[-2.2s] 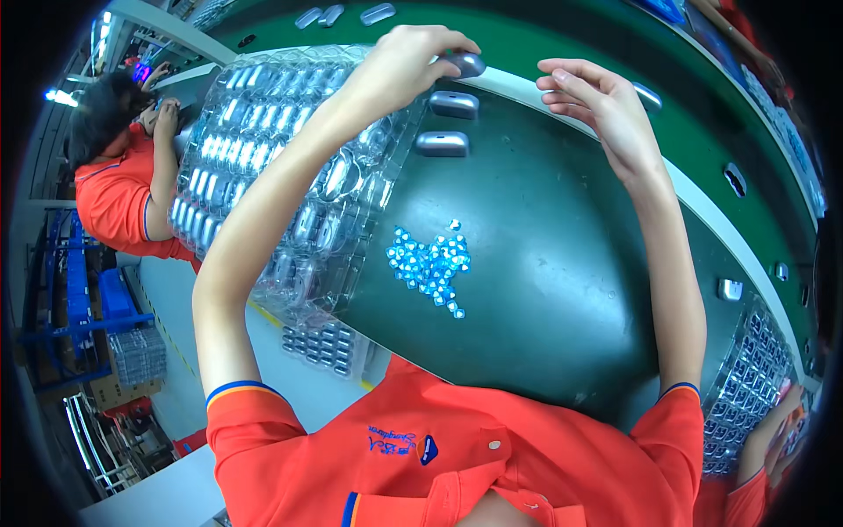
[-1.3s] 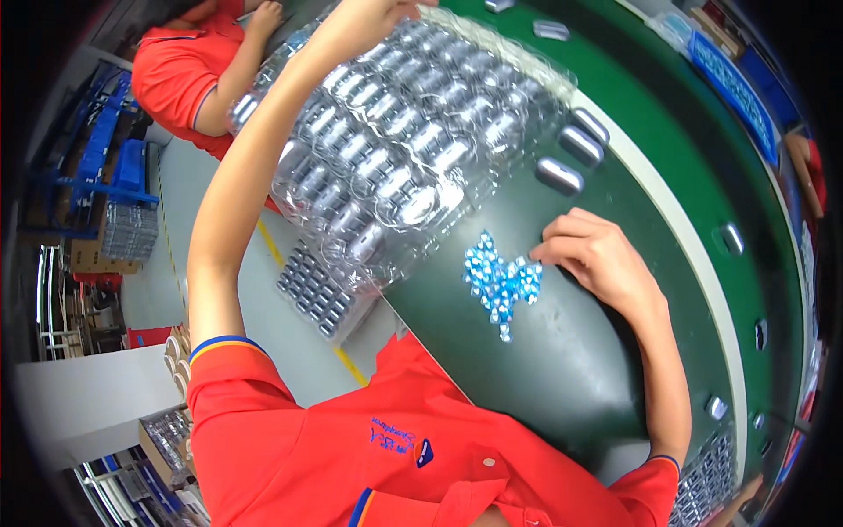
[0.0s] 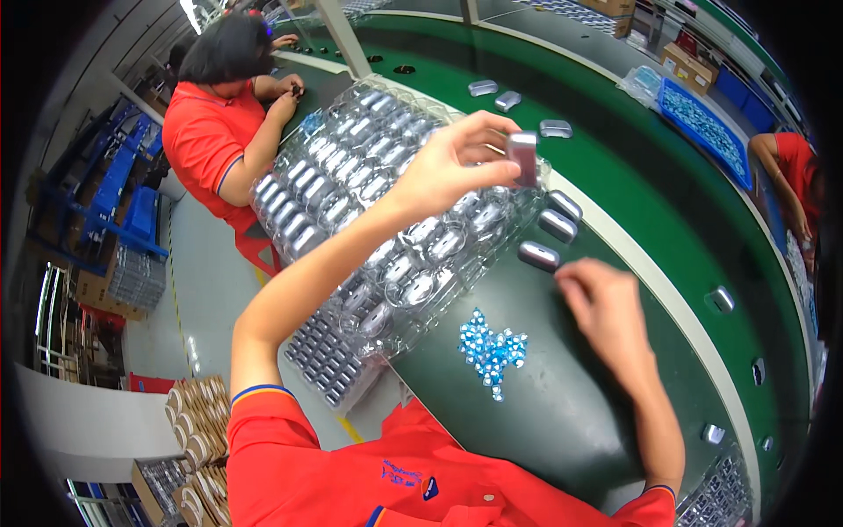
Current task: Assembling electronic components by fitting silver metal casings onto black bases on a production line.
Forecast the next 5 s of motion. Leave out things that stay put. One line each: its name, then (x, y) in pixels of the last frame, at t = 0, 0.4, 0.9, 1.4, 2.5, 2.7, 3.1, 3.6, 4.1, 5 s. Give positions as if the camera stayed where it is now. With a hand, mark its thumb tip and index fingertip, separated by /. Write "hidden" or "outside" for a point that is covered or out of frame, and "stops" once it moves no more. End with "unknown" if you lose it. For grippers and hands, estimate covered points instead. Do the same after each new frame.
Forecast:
silver metal casing: (523, 158) (598, 182) (609, 217) (615, 228) (578, 279) stops
silver metal casing: (508, 100) (508, 100) (508, 100) hidden (551, 124) (555, 127) (561, 132) (599, 234) (594, 242) (586, 254)
silver metal casing: (556, 128) (556, 128) (556, 128) hidden (601, 162) (602, 163) (613, 173) (622, 227) (605, 234) (599, 237)
silver metal casing: (482, 88) (482, 88) (482, 88) (482, 88) (482, 88) (482, 88) (482, 88) (482, 88) (482, 88) (569, 134)
left hand: (516, 171)/(517, 139) (578, 200)/(593, 160) (589, 216)/(614, 197) (603, 222)/(621, 204) (548, 111)/(536, 109) (557, 119)/(540, 118) (563, 128)/(555, 120) (599, 240)/(604, 222) (580, 289)/(596, 276) (572, 117)/(565, 115)
right hand: (571, 287)/(569, 277) (617, 200)/(615, 195) (613, 205)/(610, 192) (629, 259)/(616, 248) (613, 146)/(611, 137) (608, 157)/(604, 150) (617, 171)/(617, 164) (621, 232)/(627, 216) (608, 244)/(615, 226) (636, 260)/(639, 244)

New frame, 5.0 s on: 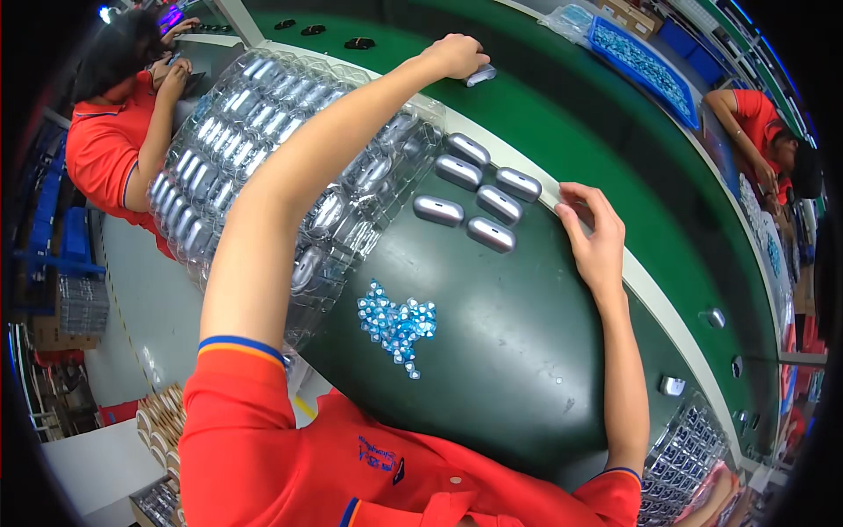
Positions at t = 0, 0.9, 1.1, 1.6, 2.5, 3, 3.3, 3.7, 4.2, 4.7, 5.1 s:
silver metal casing: (481, 74) (572, 202) (573, 226) (569, 223) (557, 222) stops
silver metal casing: hidden hidden hidden hidden hidden hidden (272, 35) (417, 91) (430, 128) (462, 125) (380, 93)
left hand: (484, 57)/(477, 55) (578, 206)/(588, 187) (570, 226)/(582, 212) (563, 230)/(579, 220) (269, 99)/(268, 88) (283, 66)/(283, 57) (283, 47)/(286, 30) (411, 110)/(421, 71) (431, 111)/(435, 109) (455, 144)/(459, 100) (385, 125)/(388, 97)
right hand: (562, 206)/(566, 187) (627, 231)/(623, 219) (607, 264)/(605, 250) (498, 292)/(490, 279) (480, 276)/(481, 266) (496, 252)/(497, 248) (491, 144)/(493, 140) (450, 112)/(452, 107) (466, 107)/(467, 94) (477, 109)/(469, 97) (482, 83)/(497, 106)

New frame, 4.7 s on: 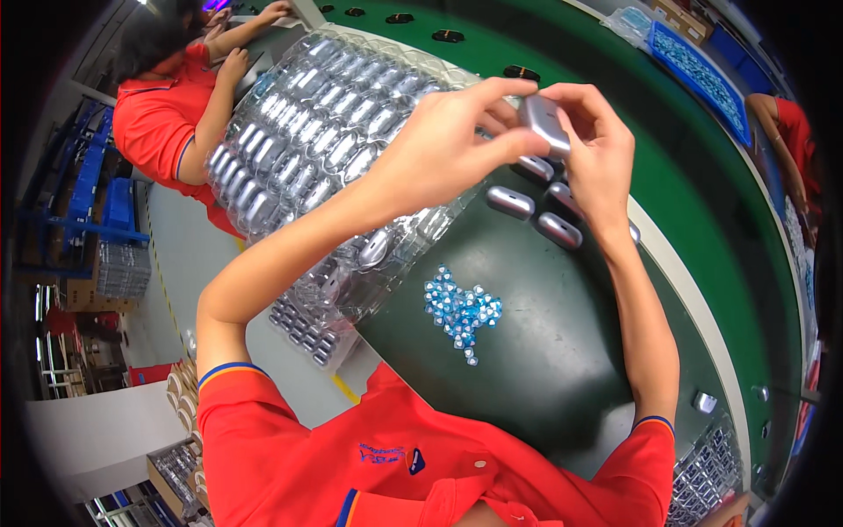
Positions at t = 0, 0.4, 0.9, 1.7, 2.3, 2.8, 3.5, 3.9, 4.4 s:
silver metal casing: (544, 125) (462, 83) (428, 69) (488, 125) (609, 104) (654, 175) stops
silver metal casing: hidden hidden hidden hidden hidden hidden (456, 119) (505, 145) (515, 154)
black plastic base: (522, 74) (522, 74) (499, 55) (514, 131) hidden hidden hidden hidden hidden
left hand: (533, 142)/(535, 100) (461, 116)/(462, 89) (444, 92)/(447, 72) (497, 138)/(500, 108) (324, 99)/(328, 86) (262, 146)/(256, 122) (444, 124)/(459, 78) (498, 122)/(509, 126) (514, 128)/(518, 137)
right hand: (549, 109)/(542, 96) (547, 81)/(560, 105) (501, 58)/(499, 43) (526, 114)/(493, 103) (610, 105)/(614, 88) (490, 252)/(481, 244) (520, 145)/(515, 136) (536, 123)/(534, 108) (538, 131)/(535, 118)

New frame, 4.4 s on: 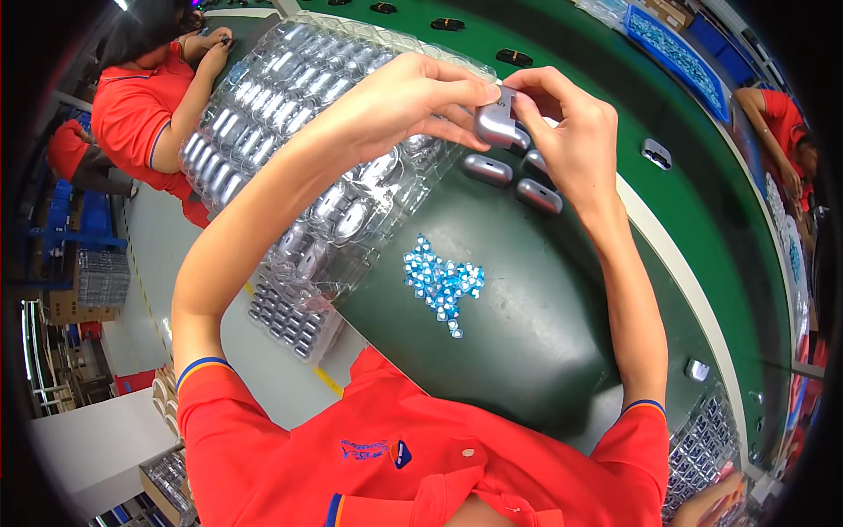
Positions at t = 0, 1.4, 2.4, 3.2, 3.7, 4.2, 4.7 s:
silver metal casing: (497, 117) (425, 59) (470, 66) (483, 108) (640, 126) (654, 156) (654, 156)
left hand: (496, 88)/(499, 102) (430, 69)/(434, 52) (471, 71)/(471, 56) (474, 124)/(497, 91) (225, 109)/(227, 96) (233, 124)/(234, 101) (283, 75)/(291, 46)
right hand: (519, 96)/(515, 83) (506, 69)/(510, 38) (510, 92)/(516, 49) (509, 115)/(459, 104) (643, 127)/(642, 107) (440, 234)/(424, 227) (479, 181)/(471, 172)

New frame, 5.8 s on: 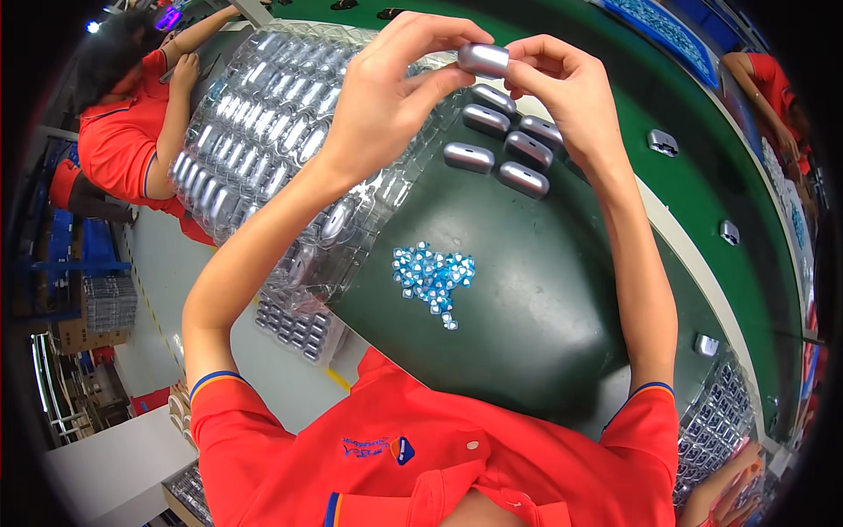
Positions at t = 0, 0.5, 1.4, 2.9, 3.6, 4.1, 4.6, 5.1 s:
silver metal casing: (483, 59) (491, 66) (525, 88) (491, 51) (507, 65) (499, 74) (528, 43) (564, 52)
black plastic base: hidden hidden hidden (523, 50) (532, 69) (514, 71) (539, 43) (566, 54)
left hand: (462, 76)/(476, 37) (471, 75)/(482, 39) (488, 81)/(528, 67) (483, 60)/(482, 19) (485, 71)/(488, 35) (483, 83)/(498, 47) (522, 19)/(534, 40) (558, 18)/(566, 35)
right hand: (504, 70)/(501, 61) (503, 74)/(500, 65) (515, 61)/(505, 45) (536, 79)/(545, 43) (532, 70)/(520, 50) (515, 73)/(476, 61) (571, 43)/(521, 47) (588, 67)/(558, 51)

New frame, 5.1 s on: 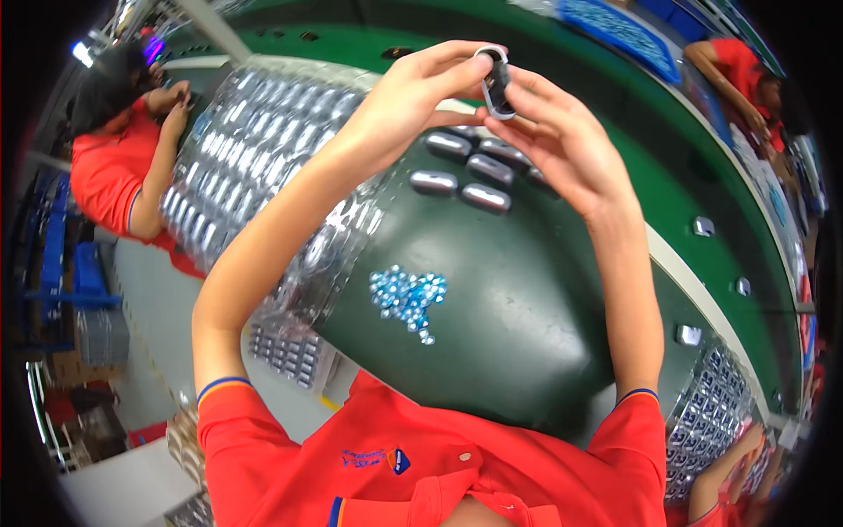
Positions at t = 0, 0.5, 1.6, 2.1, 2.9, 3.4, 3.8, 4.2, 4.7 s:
silver metal casing: (448, 144) (448, 144) (439, 153) (441, 152) (518, 103) (522, 107) (524, 111) (532, 121) (602, 123)
black plastic base: hidden (571, 133) (571, 133) (571, 133) (583, 125) (544, 114) (541, 118) (547, 128) hidden
left hand: (484, 53)/(498, 65) (441, 176)/(456, 148) (439, 163)/(455, 150) (438, 159)/(455, 143) (511, 103)/(522, 82) (514, 108)/(519, 87) (515, 112)/(520, 91) (517, 120)/(529, 97) (553, 149)/(568, 120)

